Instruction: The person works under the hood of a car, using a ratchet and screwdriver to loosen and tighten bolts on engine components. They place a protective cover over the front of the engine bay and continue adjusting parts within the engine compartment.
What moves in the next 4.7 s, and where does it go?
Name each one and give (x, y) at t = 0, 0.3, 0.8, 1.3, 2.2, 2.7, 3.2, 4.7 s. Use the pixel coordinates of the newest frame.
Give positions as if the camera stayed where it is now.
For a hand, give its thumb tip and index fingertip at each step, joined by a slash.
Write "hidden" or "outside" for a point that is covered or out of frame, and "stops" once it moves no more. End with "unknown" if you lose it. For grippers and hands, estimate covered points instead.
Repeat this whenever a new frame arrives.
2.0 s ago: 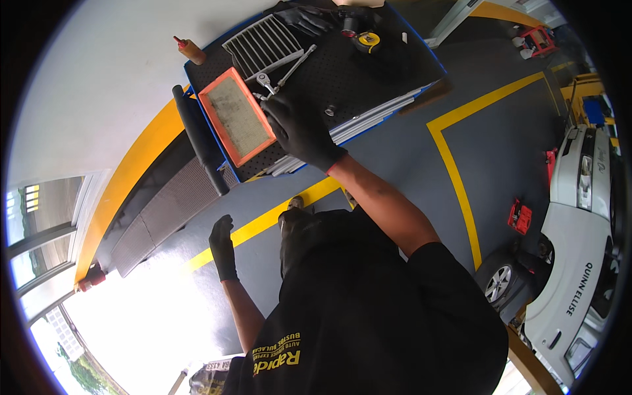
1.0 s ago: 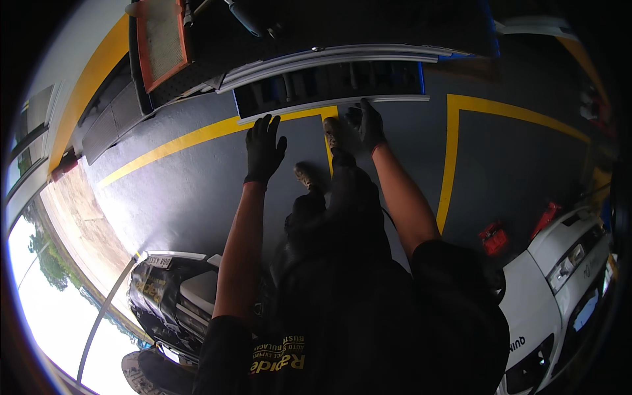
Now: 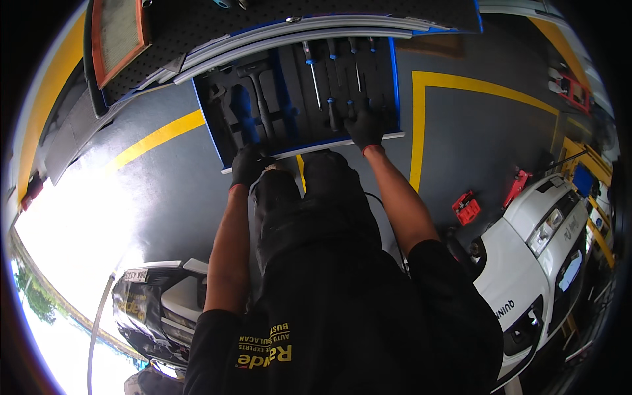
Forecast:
blue and black screwdriver: (361, 97) (361, 97) (361, 97) (366, 101) (375, 70) (326, 128) (200, 369) (184, 365)
blue tool cart drawer with foam insert: (299, 99) (299, 99) (301, 99) (301, 100) (299, 106) (266, 75) (241, 369) hidden
left hand: (272, 159)/(264, 152) (270, 159)/(262, 153) (271, 160)/(265, 155) (273, 159)/(264, 155) (273, 169)/(265, 161) (254, 115)/(251, 105) (196, 348)/(187, 344) (181, 363)/(178, 363)
right hand: (350, 119)/(359, 98) (348, 117)/(359, 100) (351, 124)/(357, 119) (345, 116)/(356, 108) (370, 58)/(380, 67) (372, 76)/(360, 91) (196, 348)/(187, 342) (185, 364)/(181, 361)

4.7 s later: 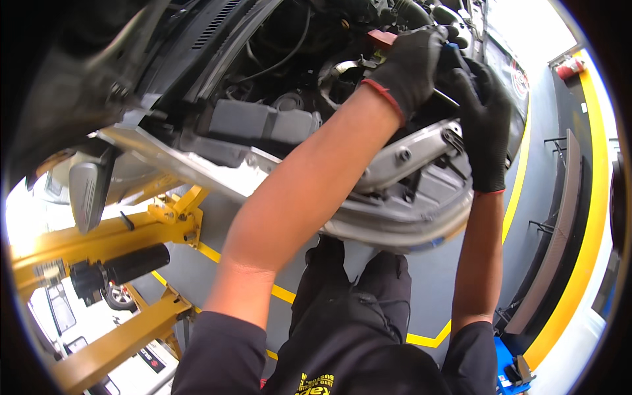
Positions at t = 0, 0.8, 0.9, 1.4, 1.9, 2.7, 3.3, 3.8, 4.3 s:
blue and black screwdriver: (455, 55) (403, 27) (376, 9) (348, 3) (348, 1) (346, 2) (347, 2) (347, 3) (342, 3)
left hand: (452, 46)/(462, 44) (395, 16)/(406, 23) (365, 3)/(379, 6) (344, 4)/(356, 1) (347, 8)/(355, 2) (342, 1)/outside (339, 3)/(352, 5) stops
right hand: (458, 76)/(459, 65) (407, 50)/(413, 38) (382, 27)/(389, 21) (350, 12)/(359, 14) (352, 10)/(358, 15) (352, 13)/(359, 19) (355, 8)/(340, 13) (348, 14)/(357, 25) (354, 2)/(339, 5)

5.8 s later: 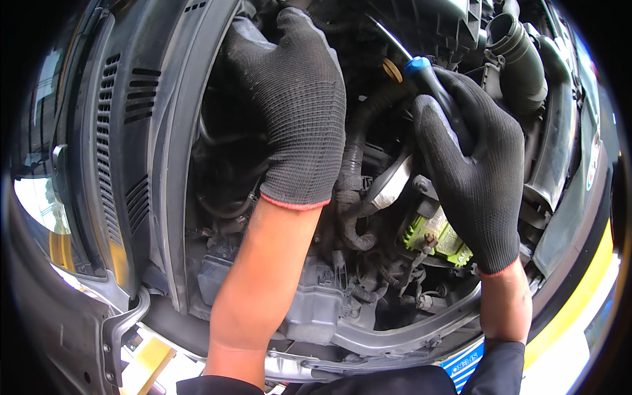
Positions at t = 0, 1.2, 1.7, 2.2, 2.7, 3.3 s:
blue and black screwdriver: (423, 73) (433, 61) (411, 61) (433, 72) (407, 70) (393, 58)
left hand: (283, 8)/outside (308, 36)/(298, 20) (297, 38)/(306, 25) (295, 17)/(310, 17) (284, 9)/(308, 9) (320, 22)/(287, 29)
right hand: (419, 104)/(427, 74) (410, 74)/(424, 62) (412, 92)/(413, 55) (423, 89)/(442, 86) (415, 99)/(436, 95) (407, 100)/(404, 62)

